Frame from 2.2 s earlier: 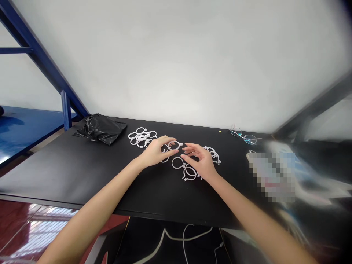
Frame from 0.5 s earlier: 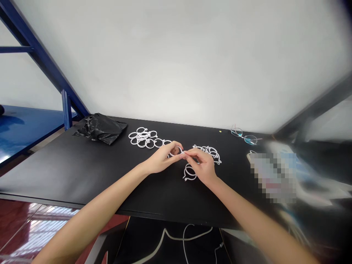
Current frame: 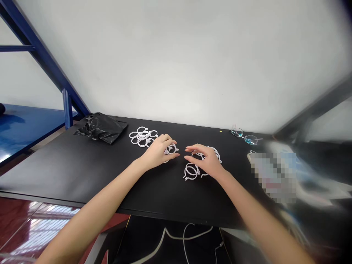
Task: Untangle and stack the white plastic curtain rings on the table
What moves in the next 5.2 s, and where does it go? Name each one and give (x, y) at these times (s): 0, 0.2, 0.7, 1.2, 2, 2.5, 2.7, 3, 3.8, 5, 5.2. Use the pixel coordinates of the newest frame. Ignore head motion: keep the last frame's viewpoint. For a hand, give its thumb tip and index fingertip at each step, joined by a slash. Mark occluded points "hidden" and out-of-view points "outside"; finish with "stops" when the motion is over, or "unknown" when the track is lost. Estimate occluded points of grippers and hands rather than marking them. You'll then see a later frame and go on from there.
white plastic curtain ring: (191, 169) (191, 169) (190, 162) (187, 154) (178, 152) (179, 153) (172, 150) (172, 149) hidden hidden hidden
white plastic curtain ring: (190, 173) (190, 173) (190, 173) (190, 173) (190, 173) (190, 173) (190, 173) (187, 162) (184, 154) (179, 151) (179, 152)
left hand: (179, 154)/(178, 145) (176, 152)/(176, 140) (178, 151)/(181, 141) (186, 155)/(187, 153) (184, 152)/(186, 149) (185, 155)/(183, 155) (179, 151)/(177, 144) (176, 148)/(174, 142) (187, 162)/(187, 150) (181, 156)/(184, 148) (182, 156)/(185, 149)
right hand: (186, 158)/(185, 150) (185, 174)/(183, 159) (187, 169)/(184, 160) (185, 159)/(183, 149) (187, 155)/(186, 158) (184, 158)/(184, 155) (183, 164)/(182, 155) (184, 165)/(182, 160) (187, 156)/(188, 150) (188, 155)/(185, 153) (188, 156)/(186, 155)

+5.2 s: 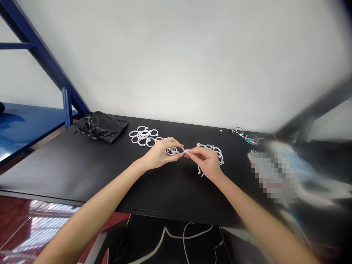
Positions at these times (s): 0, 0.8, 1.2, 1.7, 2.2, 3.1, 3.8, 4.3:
white plastic curtain ring: (179, 151) (177, 158) stops
white plastic curtain ring: hidden (202, 150) (205, 147) (191, 154) (185, 144) (178, 149) (171, 148) (172, 149)
left hand: (182, 155)/(185, 148) (179, 164)/(183, 155) (182, 164)/(184, 154) (189, 155)/(187, 157) (183, 146)/(183, 149) (185, 157)/(183, 148) (176, 149)/(177, 141) (177, 150)/(179, 143)
right hand: (188, 155)/(186, 154) (197, 150)/(195, 145) (200, 144)/(199, 142) (192, 146)/(193, 145) (188, 151)/(190, 147) (187, 153)/(187, 153) (194, 152)/(196, 147) (197, 150)/(195, 152)

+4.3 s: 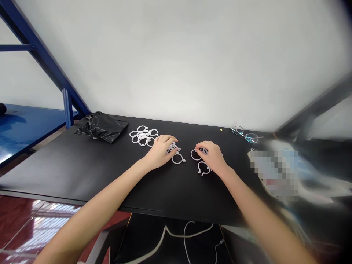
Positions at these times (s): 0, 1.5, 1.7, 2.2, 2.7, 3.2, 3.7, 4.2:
white plastic curtain ring: (196, 154) (185, 155) (186, 155) (182, 147) (181, 149) (175, 148) (179, 148) hidden
white plastic curtain ring: hidden hidden hidden hidden hidden (201, 152) (193, 150) (187, 154)
left hand: (177, 149)/(179, 143) (186, 157)/(185, 151) (189, 164)/(188, 150) (183, 150)/(187, 144) (183, 151)/(188, 147) (178, 149)/(179, 137) (189, 159)/(189, 146) (192, 161)/(193, 150)
right hand: (197, 149)/(195, 151) (189, 150)/(189, 150) (189, 149)/(190, 150) (191, 148)/(189, 146) (191, 150)/(190, 149) (198, 154)/(196, 148) (192, 147)/(193, 144) (189, 149)/(187, 148)

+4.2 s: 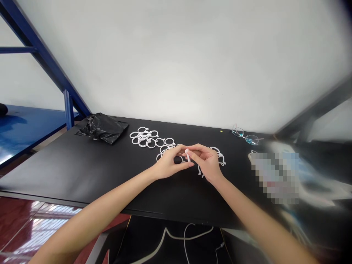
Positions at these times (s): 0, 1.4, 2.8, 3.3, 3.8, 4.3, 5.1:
white plastic curtain ring: (188, 155) (175, 148) hidden hidden hidden hidden hidden
white plastic curtain ring: (203, 170) (203, 170) (189, 154) (185, 149) stops
left hand: (192, 163)/(194, 152) (177, 152)/(178, 143) (190, 160)/(189, 153) (185, 154)/(179, 153) (184, 152)/(178, 151) (184, 155)/(178, 153) (182, 153)/(179, 155)
right hand: (189, 151)/(188, 150) (200, 167)/(196, 163) (189, 154)/(188, 153) (190, 152)/(192, 153) (191, 151)/(192, 154) (202, 151)/(193, 153) unknown

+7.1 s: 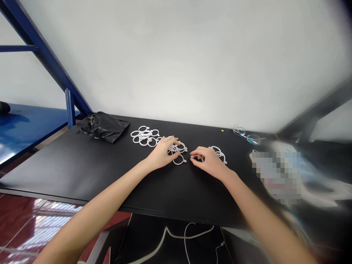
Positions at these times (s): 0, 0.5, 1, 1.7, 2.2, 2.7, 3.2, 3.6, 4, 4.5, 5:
white plastic curtain ring: (197, 159) (183, 152) stops
white plastic curtain ring: hidden hidden hidden (208, 149) (203, 143) (197, 148) (192, 148) stops
left hand: (181, 154)/(180, 146) (191, 160)/(191, 150) (188, 159)/(186, 150) (180, 154)/(185, 149) (181, 158)/(187, 154) (195, 165)/(189, 159) (191, 157)/(190, 161) (190, 158)/(189, 161) (190, 155)/(188, 161) stops
right hand: (192, 158)/(189, 158) (190, 153)/(191, 151) (194, 151)/(194, 145) (204, 148)/(205, 145) (204, 139)/(204, 137) (200, 144)/(198, 142) (196, 147)/(195, 142) (195, 150)/(193, 143) (192, 157)/(193, 142) stops

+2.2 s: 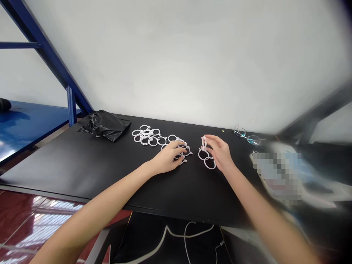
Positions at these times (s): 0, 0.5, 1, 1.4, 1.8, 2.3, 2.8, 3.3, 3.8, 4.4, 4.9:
white plastic curtain ring: (204, 143) (198, 148) (193, 148) (194, 149) (193, 148) (192, 148) (193, 147) (185, 141) (180, 144) hidden hidden
white plastic curtain ring: (203, 154) (203, 154) (203, 154) (203, 154) (203, 154) (203, 154) (203, 154) (203, 154) (200, 150) (190, 151) (189, 152)
left hand: (182, 157)/(187, 154) (195, 164)/(190, 158) (192, 157)/(191, 160) (191, 157)/(190, 160) (190, 155)/(189, 160) (189, 156)/(187, 159) (190, 154)/(188, 159) (182, 148)/(180, 152) (181, 148)/(180, 144) (191, 157)/(194, 150) (191, 157)/(195, 152)
right hand: (205, 139)/(205, 137) (201, 144)/(199, 142) (197, 147)/(196, 142) (196, 150)/(194, 143) (193, 157)/(194, 142) (192, 155)/(193, 142) (192, 155)/(193, 141) (198, 148)/(200, 139) (197, 152)/(195, 142) (191, 151)/(192, 147) (190, 153)/(191, 154)

